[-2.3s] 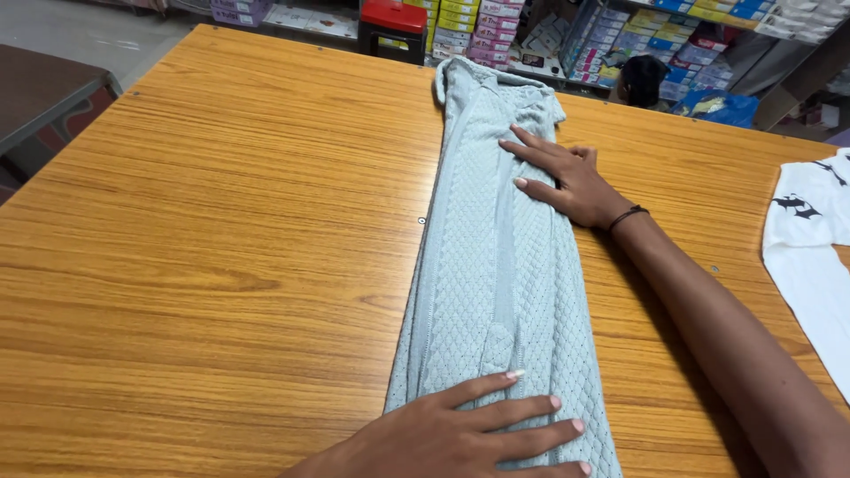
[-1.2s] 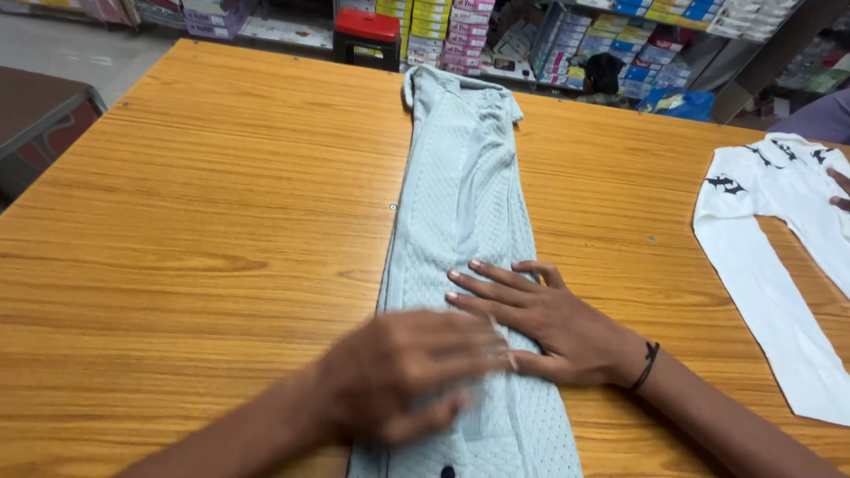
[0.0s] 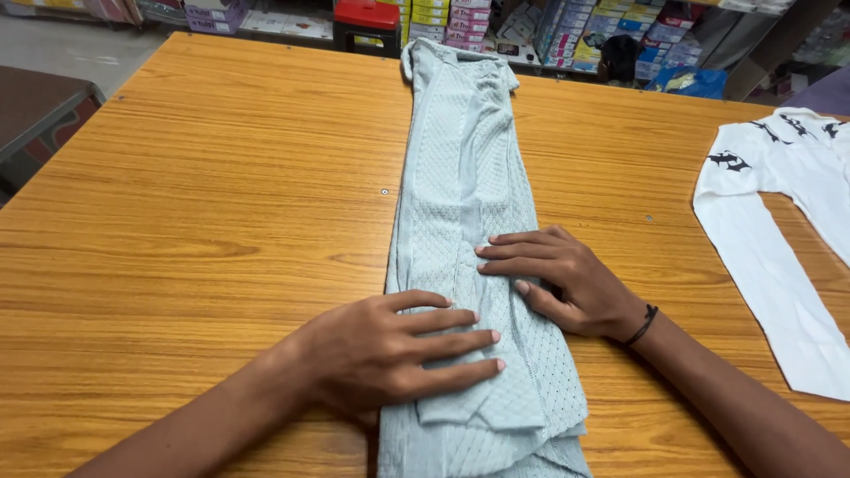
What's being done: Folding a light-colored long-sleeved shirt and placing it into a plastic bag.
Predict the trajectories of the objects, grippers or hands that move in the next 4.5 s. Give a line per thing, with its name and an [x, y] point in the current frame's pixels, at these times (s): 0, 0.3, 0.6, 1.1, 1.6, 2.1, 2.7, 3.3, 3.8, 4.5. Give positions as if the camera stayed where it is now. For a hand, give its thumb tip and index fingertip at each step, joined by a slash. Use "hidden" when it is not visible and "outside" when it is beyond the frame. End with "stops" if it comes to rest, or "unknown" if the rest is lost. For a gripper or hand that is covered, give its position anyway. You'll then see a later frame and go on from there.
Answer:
light blue-grey knit shirt: [465, 242] [464, 246] [453, 241] [470, 225] [466, 241] [464, 245] [463, 248] [467, 270] [474, 275] [527, 274]
left hand: [431, 400]/[497, 362] [446, 358]/[481, 322] [422, 307]/[427, 283] [408, 293]/[409, 284] [420, 254]/[412, 223] [426, 270]/[387, 202] [443, 361]/[486, 303] [460, 420]/[509, 386] [478, 409]/[496, 356] [546, 228]/[540, 205]
right hand: [520, 288]/[485, 269] [556, 310]/[488, 257] [547, 384]/[477, 291] [536, 317]/[522, 304] [524, 234]/[505, 245] [515, 242]/[536, 229] [495, 290]/[471, 226] [509, 296]/[481, 232] [513, 307]/[474, 239] [566, 290]/[501, 272]

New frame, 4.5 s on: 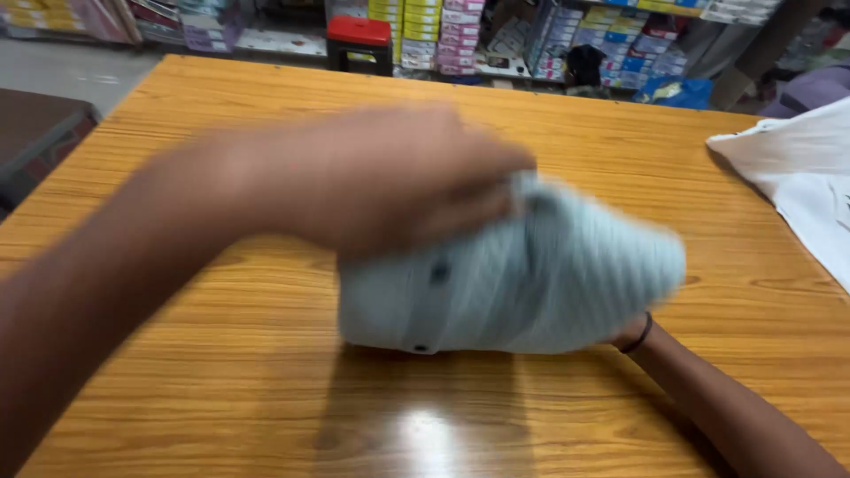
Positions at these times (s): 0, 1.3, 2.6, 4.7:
light blue-grey knit shirt: [498, 272] [430, 259] [439, 252] [439, 252]
left hand: [494, 218]/[494, 199] [357, 210]/[322, 161] [338, 194]/[360, 157] outside
right hand: [533, 286]/[476, 271] [456, 297]/[432, 236] outside/[435, 468] outside/[620, 471]

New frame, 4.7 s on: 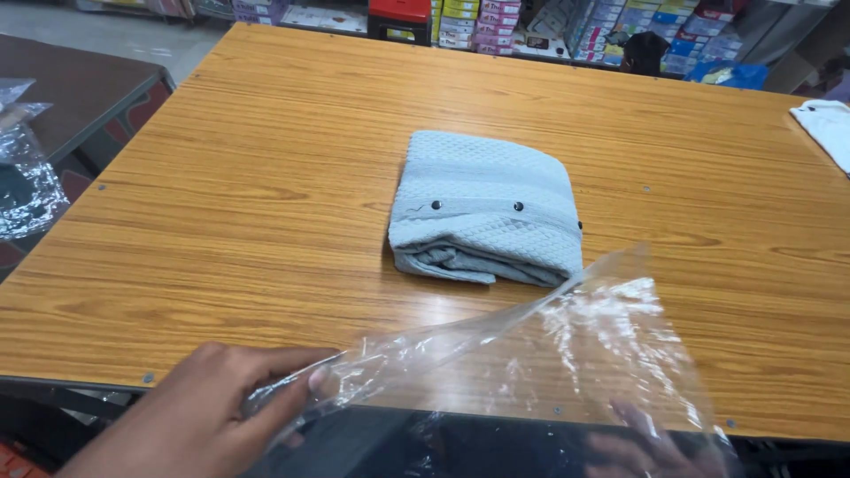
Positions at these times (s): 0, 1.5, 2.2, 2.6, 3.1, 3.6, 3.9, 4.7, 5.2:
light blue-grey knit shirt: [486, 208] [486, 208] [538, 194] [525, 197] [523, 201] [509, 203] [500, 199] [492, 218] [496, 220]
clear plastic bag: [518, 385] [241, 261] [234, 189] [238, 191] [242, 184] [239, 175] stops
left hand: [328, 379]/[318, 399] [310, 227]/[312, 181] [397, 203]/[388, 163] [403, 190]/[394, 157] [386, 155]/[388, 128] [449, 216]/[432, 200] [449, 198]/[426, 140] [441, 224]/[430, 172] [427, 231]/[438, 183]
right hand: outside/[627, 414] [555, 229]/[567, 194] [589, 178]/[596, 188] [572, 183]/[580, 163] [570, 186]/[589, 161] [567, 189]/[576, 136] [568, 189]/[572, 143] [555, 236]/[538, 206] [555, 237]/[541, 201]

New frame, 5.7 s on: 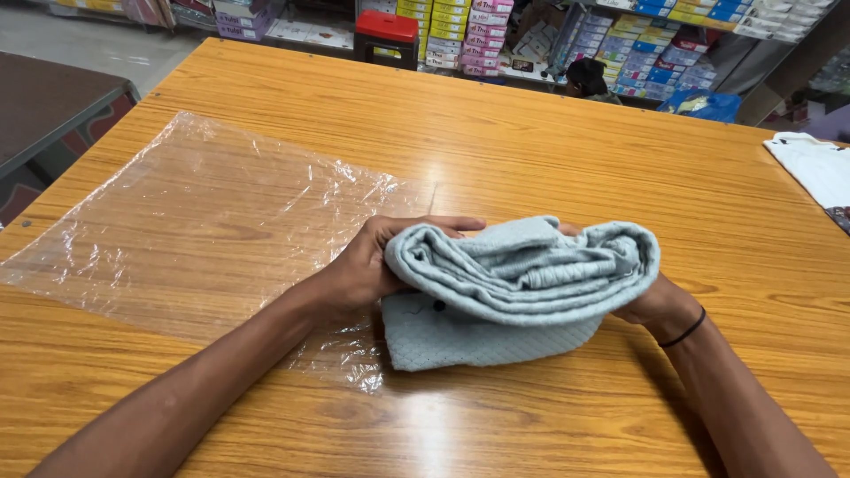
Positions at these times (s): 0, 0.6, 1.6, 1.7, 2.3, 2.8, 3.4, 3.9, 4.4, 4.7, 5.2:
light blue-grey knit shirt: [511, 285] [485, 230] [550, 245] [567, 256] [646, 233] [630, 194] [534, 243] [565, 278] [532, 300] [548, 260] [505, 247]
clear plastic bag: [219, 239] [219, 239] [219, 239] [219, 239] [219, 239] [225, 216] [319, 237] [355, 243] [391, 202] [464, 200] [467, 200]
left hand: [447, 276]/[474, 235] [443, 260]/[450, 204] [527, 329]/[561, 316] [541, 364]/[575, 351] [550, 359]/[611, 323] [359, 241]/[338, 188] [410, 227]/[426, 185] [457, 250]/[494, 203] [429, 216]/[440, 177] [417, 236]/[399, 167] [456, 238]/[395, 158]
right hand: [576, 270]/[549, 231] [551, 227]/[597, 170] [601, 285]/[529, 261] [624, 311]/[526, 280] [623, 260]/[574, 234] [570, 254]/[685, 152] [565, 312]/[516, 224] [544, 311]/[537, 221] [513, 303]/[534, 238] [531, 239]/[559, 264] [481, 236]/[495, 213]

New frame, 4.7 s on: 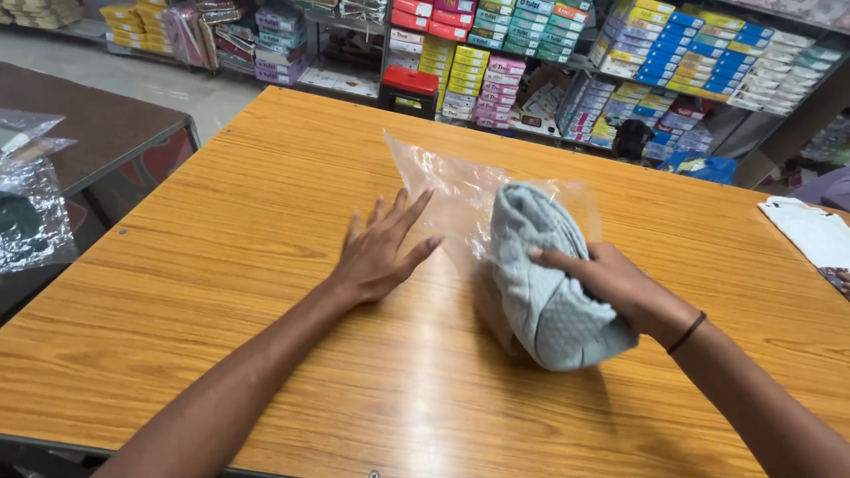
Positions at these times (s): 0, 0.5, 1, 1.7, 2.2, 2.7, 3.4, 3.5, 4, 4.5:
light blue-grey knit shirt: [551, 279] [515, 264] [516, 240] [505, 235] [500, 242] [481, 221] [490, 216] [484, 219] [500, 232] [505, 223]
clear plastic bag: [485, 219] [489, 216] [519, 262] [521, 268] [518, 269] [498, 249] [511, 247] [504, 248] [502, 265] [510, 256]
left hand: [441, 253]/[427, 196] [475, 254]/[426, 187] [477, 262]/[455, 216] [451, 279]/[478, 231] [492, 331]/[523, 285] [484, 311]/[511, 275] [468, 279]/[481, 238] [467, 289]/[482, 252] [438, 268]/[448, 232] [417, 243]/[438, 219]
right hand: [537, 259]/[560, 284] [495, 253]/[507, 238] [501, 241]/[520, 193] [545, 274]/[526, 247] [522, 271]/[529, 255] [506, 238]/[494, 208] [573, 249]/[561, 212] [559, 272]/[541, 232] [551, 306]/[539, 269] [593, 275]/[567, 246]

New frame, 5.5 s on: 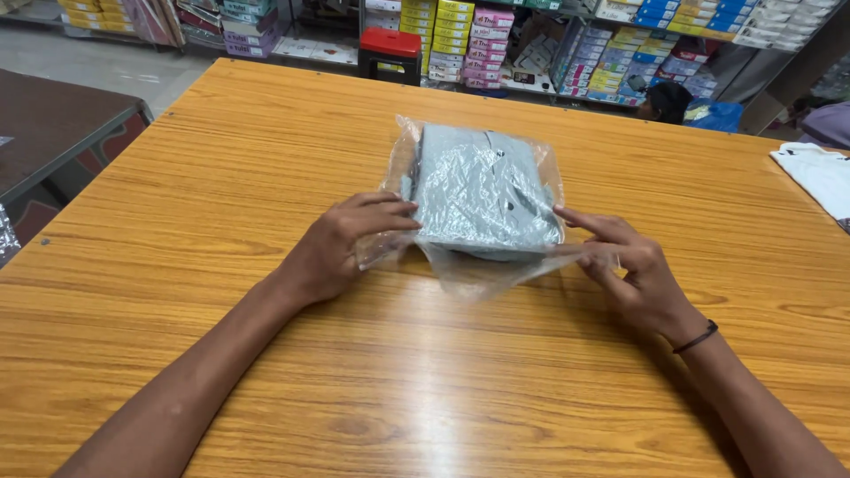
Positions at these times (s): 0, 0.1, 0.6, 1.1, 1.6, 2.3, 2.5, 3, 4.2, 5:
light blue-grey knit shirt: [483, 190] [484, 190] [481, 192] [480, 196] [486, 232] [485, 241] [488, 264] [482, 297] [484, 292] [492, 301]
clear plastic bag: [481, 206] [481, 203] [480, 197] [478, 200] [486, 238] [488, 253] [499, 278] [487, 313] [487, 306] [500, 316]
left hand: [406, 248]/[418, 230] [406, 237]/[412, 225] [398, 228]/[399, 247] [381, 246]/[363, 252] [474, 340]/[469, 317] [451, 263]/[448, 230] [420, 227]/[418, 222] [461, 332]/[473, 244] [448, 382]/[483, 281] [455, 346]/[479, 286]
right hand: [577, 259]/[554, 251] [581, 247]/[563, 243] [583, 245]/[573, 262] [568, 251]/[563, 255] [598, 252]/[608, 215] [540, 282]/[515, 243] [566, 308]/[520, 269] [533, 335]/[500, 253] [531, 339]/[507, 256] [569, 321]/[533, 246]

